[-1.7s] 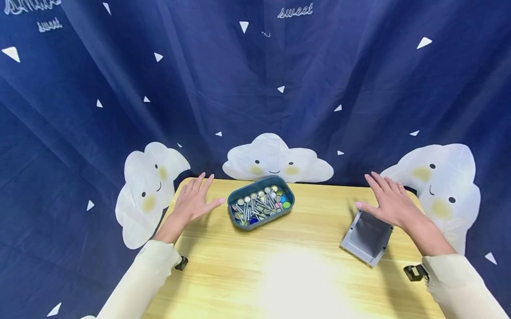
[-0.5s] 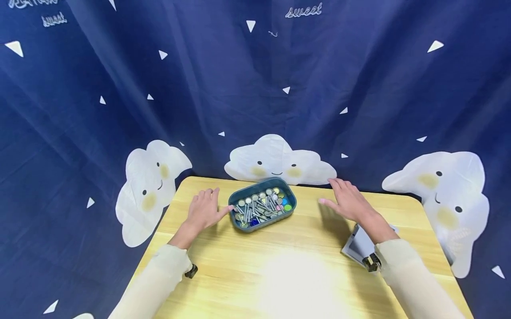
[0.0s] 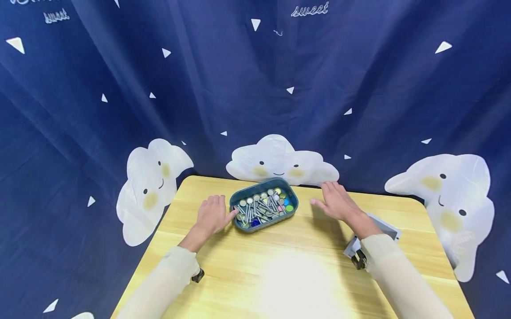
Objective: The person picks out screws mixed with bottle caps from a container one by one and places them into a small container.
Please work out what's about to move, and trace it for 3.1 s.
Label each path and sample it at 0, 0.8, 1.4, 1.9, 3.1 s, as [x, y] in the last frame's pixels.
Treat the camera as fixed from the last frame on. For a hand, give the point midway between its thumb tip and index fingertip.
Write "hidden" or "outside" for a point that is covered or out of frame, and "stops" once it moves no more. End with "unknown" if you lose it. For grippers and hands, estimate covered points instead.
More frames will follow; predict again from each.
dark teal plastic container: [264, 205] [264, 205] [263, 204] [264, 205] [275, 212]
left hand: [227, 205] [230, 213] [230, 214] [231, 216] [240, 215]
right hand: [315, 193] [300, 194] [297, 197] [297, 200] [310, 216]

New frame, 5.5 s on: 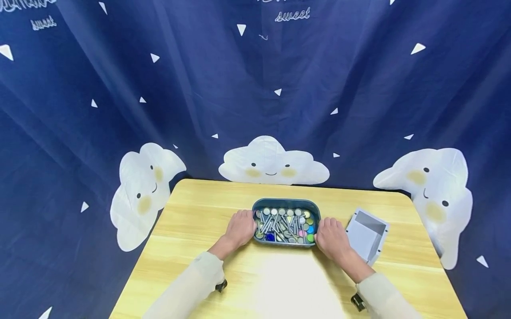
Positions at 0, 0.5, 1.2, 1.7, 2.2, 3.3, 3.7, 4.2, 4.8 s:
silver metal screw: hidden hidden hidden hidden hidden [306, 212] [332, 211] [358, 220] [359, 225]
right hand: [321, 232] [324, 229] [325, 227] [298, 220] [292, 222] [310, 217] [334, 216] [359, 228] [363, 235]

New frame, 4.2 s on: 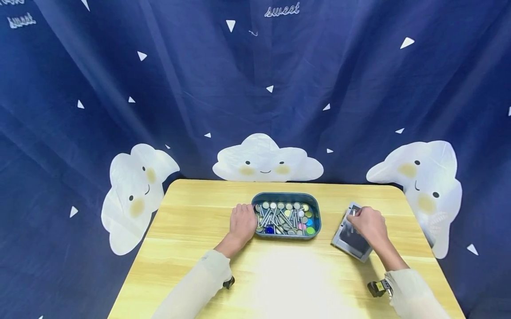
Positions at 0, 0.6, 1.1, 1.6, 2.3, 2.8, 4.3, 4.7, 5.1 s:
silver metal screw: [353, 214] [354, 219] hidden hidden hidden hidden [352, 235] stops
right hand: [353, 222] [358, 228] [358, 228] [359, 228] [362, 225] [346, 212] [301, 221] [300, 223] [309, 219]

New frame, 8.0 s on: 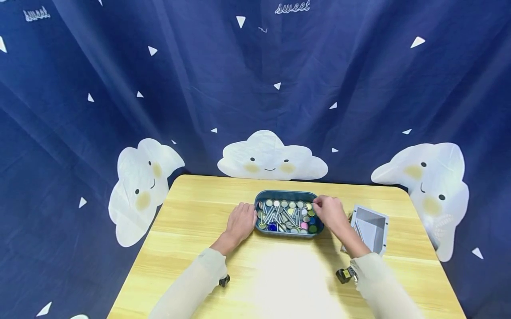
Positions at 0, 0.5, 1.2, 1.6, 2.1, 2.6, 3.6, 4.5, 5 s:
silver metal screw: hidden hidden hidden [279, 215] [285, 214] [318, 216] [360, 229] hidden hidden
right hand: [313, 204] [284, 221] [279, 227] [279, 220] [290, 215] [320, 218] [363, 233] [359, 235] [359, 219]

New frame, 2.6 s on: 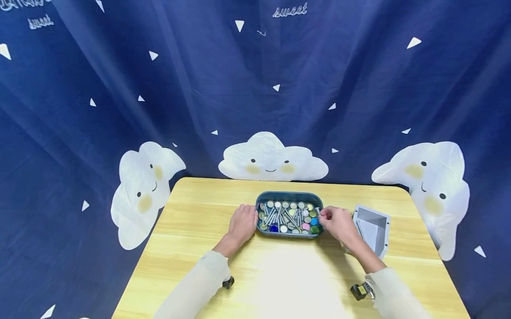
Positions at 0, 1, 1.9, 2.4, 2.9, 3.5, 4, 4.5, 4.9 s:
silver metal screw: [319, 216] [361, 229] hidden hidden hidden [356, 239] stops
right hand: [322, 218] [365, 233] [361, 235] [360, 219] [321, 206] [284, 213] [276, 216] [275, 218] [282, 216]

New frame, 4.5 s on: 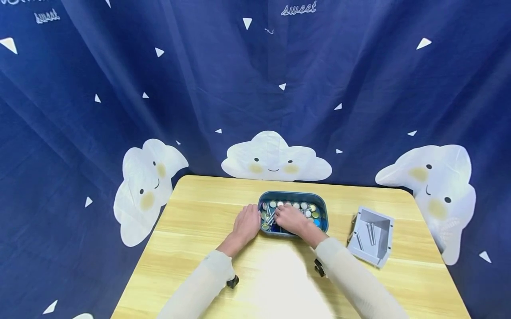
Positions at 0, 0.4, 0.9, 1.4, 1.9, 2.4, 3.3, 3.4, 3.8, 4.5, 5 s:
silver metal screw: hidden hidden [303, 214] [339, 218] [365, 228] [372, 234] [373, 233] [375, 234] [371, 234] hidden hidden
right hand: [278, 218] [285, 216] [306, 217] [342, 219] [365, 229] [375, 230] [378, 233] [378, 233] [375, 235] [368, 233] [371, 227]

